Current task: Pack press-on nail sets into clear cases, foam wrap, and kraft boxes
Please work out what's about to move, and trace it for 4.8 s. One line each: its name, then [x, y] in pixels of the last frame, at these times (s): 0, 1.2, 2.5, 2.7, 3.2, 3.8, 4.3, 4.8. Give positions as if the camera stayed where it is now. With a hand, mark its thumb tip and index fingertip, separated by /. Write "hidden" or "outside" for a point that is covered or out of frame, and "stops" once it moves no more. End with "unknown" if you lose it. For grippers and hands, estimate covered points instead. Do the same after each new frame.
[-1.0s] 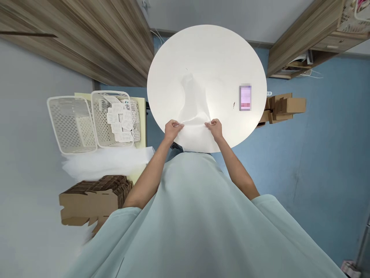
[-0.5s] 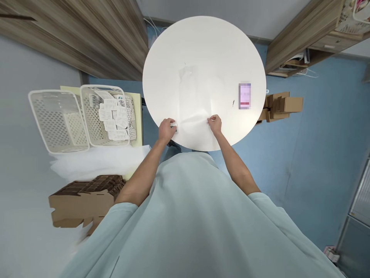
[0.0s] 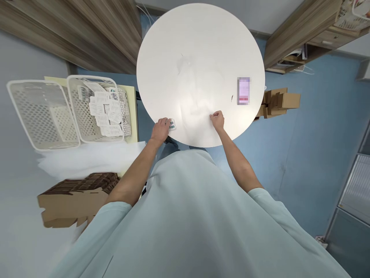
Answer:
white foam wrap sheet: [194, 100] [198, 104] [189, 98] [190, 97] [189, 98] [193, 101] [190, 100] [184, 99]
clear case with press-on nails: [172, 124] [193, 132] [189, 134] [191, 132] [190, 133] hidden hidden hidden
left hand: [166, 131]/[171, 120] [188, 138]/[193, 128] [185, 133]/[185, 133] [184, 132]/[185, 133] [184, 132]/[182, 131] [190, 142]/[192, 131] [188, 140]/[191, 133] [190, 133]/[189, 130]
right hand: [211, 115]/[214, 115] [209, 135]/[210, 135] [188, 136]/[190, 137] [196, 133]/[199, 132] [194, 132]/[195, 134] [194, 132]/[195, 138] [198, 130]/[198, 132] [198, 130]/[195, 127]

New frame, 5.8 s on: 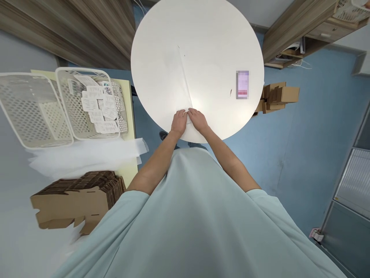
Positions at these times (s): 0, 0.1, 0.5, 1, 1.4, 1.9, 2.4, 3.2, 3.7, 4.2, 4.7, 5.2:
white foam wrap sheet: [180, 89] [180, 89] [183, 103] [184, 100] [183, 100] [182, 97] [185, 113] [184, 102] [184, 116] [183, 114] [182, 113] [182, 119]
left hand: [187, 117]/[188, 113] [187, 118]/[188, 111] [188, 137]/[187, 125] [184, 125]/[182, 126] [184, 123]/[181, 125] [186, 121]/[186, 112] [184, 136]/[186, 127] [184, 116]/[185, 107] [186, 137]/[186, 123] [182, 123]/[179, 127] [183, 119]/[178, 122] [179, 120]/[172, 119]
right hand: [191, 116]/[185, 114] [192, 117]/[186, 113] [190, 136]/[188, 127] [192, 122]/[191, 122] [193, 120]/[193, 117] [191, 123]/[185, 115] [189, 135]/[187, 128] [189, 117]/[185, 111] [189, 134]/[186, 124] [188, 122]/[188, 117] [187, 115]/[183, 112] [185, 122]/[187, 122]

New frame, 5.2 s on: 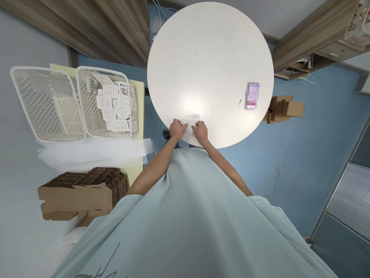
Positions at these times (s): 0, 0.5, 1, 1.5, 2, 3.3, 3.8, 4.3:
white foam wrap sheet: [190, 124] [173, 117] stops
kraft cardboard mailer box: [75, 201] [75, 201] [75, 201] [75, 201] [72, 208] [93, 210] [11, 231] [176, 131]
left hand: [187, 124]/[180, 122] [167, 121]/[169, 116] [158, 141]/[159, 131] [146, 165]/[142, 159] [111, 201]/[106, 198] [76, 228]/[82, 216] [24, 269]/[21, 251] [173, 154]/[187, 146]
right hand: [193, 126]/[194, 127] [174, 117]/[177, 119] [186, 125]/[187, 128] [185, 140]/[185, 141] [151, 174]/[153, 174] [132, 192]/[122, 188] [68, 222]/[93, 203] [214, 137]/[215, 138]

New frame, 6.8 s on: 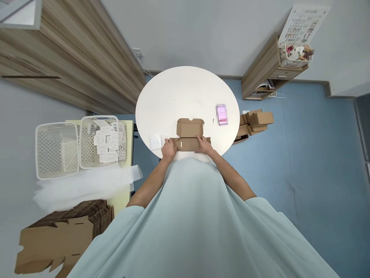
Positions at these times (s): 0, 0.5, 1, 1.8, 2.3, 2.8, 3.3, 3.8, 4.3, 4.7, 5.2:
white foam wrap sheet: [157, 142] [157, 142] [157, 142] [157, 142] [157, 142] [157, 142] [157, 142] [158, 142] [164, 139] [184, 141] [189, 142]
left hand: [175, 146]/[173, 140] [175, 147]/[175, 147] [181, 146]/[180, 146] [180, 148]/[180, 148] [180, 149]/[180, 148] [180, 150]/[180, 149] [180, 146]/[180, 147] [157, 144]/[148, 143] [164, 142]/[157, 142] [182, 143]/[176, 143] [186, 144]/[185, 143]
right hand: [194, 153]/[196, 134] [195, 153]/[196, 134] [194, 155]/[196, 134] [209, 145]/[210, 145] [198, 145]/[201, 145] [201, 145]/[201, 147] [200, 141]/[201, 144] [203, 142]/[204, 146] [196, 142]/[197, 145] [188, 140]/[191, 144] [196, 143]/[196, 146]

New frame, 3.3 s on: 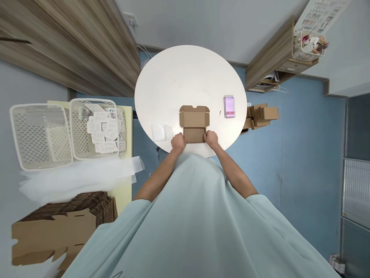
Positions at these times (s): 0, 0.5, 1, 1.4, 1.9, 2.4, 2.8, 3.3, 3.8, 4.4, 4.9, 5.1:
white foam wrap sheet: [161, 132] [161, 132] [172, 131] [198, 136] [200, 135] [200, 136] [202, 134] [202, 134] [202, 134] hidden hidden hidden
kraft cardboard mailer box: [194, 127] [195, 126] [195, 127] [200, 126] [200, 126] [200, 126] [200, 126] [198, 126] [201, 125] [203, 134] [201, 137] [201, 138]
left hand: [185, 138]/[184, 139] [160, 135]/[150, 133] [169, 133]/[161, 133] [190, 137]/[183, 136] [191, 136]/[190, 135] unknown
right hand: [205, 134]/[206, 137] [209, 135]/[210, 139] [203, 135]/[203, 138] [198, 134]/[199, 137] [202, 135]/[202, 139] [200, 136]/[199, 139] [208, 122]/[207, 123] [204, 117]/[207, 112] [205, 121]/[206, 112] [208, 138]/[208, 128] [205, 144]/[205, 142] [207, 143]/[204, 144]

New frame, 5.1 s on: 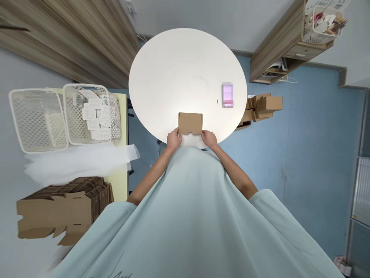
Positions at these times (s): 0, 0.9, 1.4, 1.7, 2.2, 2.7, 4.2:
kraft cardboard mailer box: [190, 124] [191, 122] [193, 124] [194, 123] [196, 123] [198, 131] [275, 142]
left hand: [181, 135]/[183, 130] [182, 131]/[182, 128] [181, 125]/[181, 125] [183, 126]/[181, 121] [184, 124]/[181, 121] [185, 135]/[180, 129] [237, 142]/[237, 133]

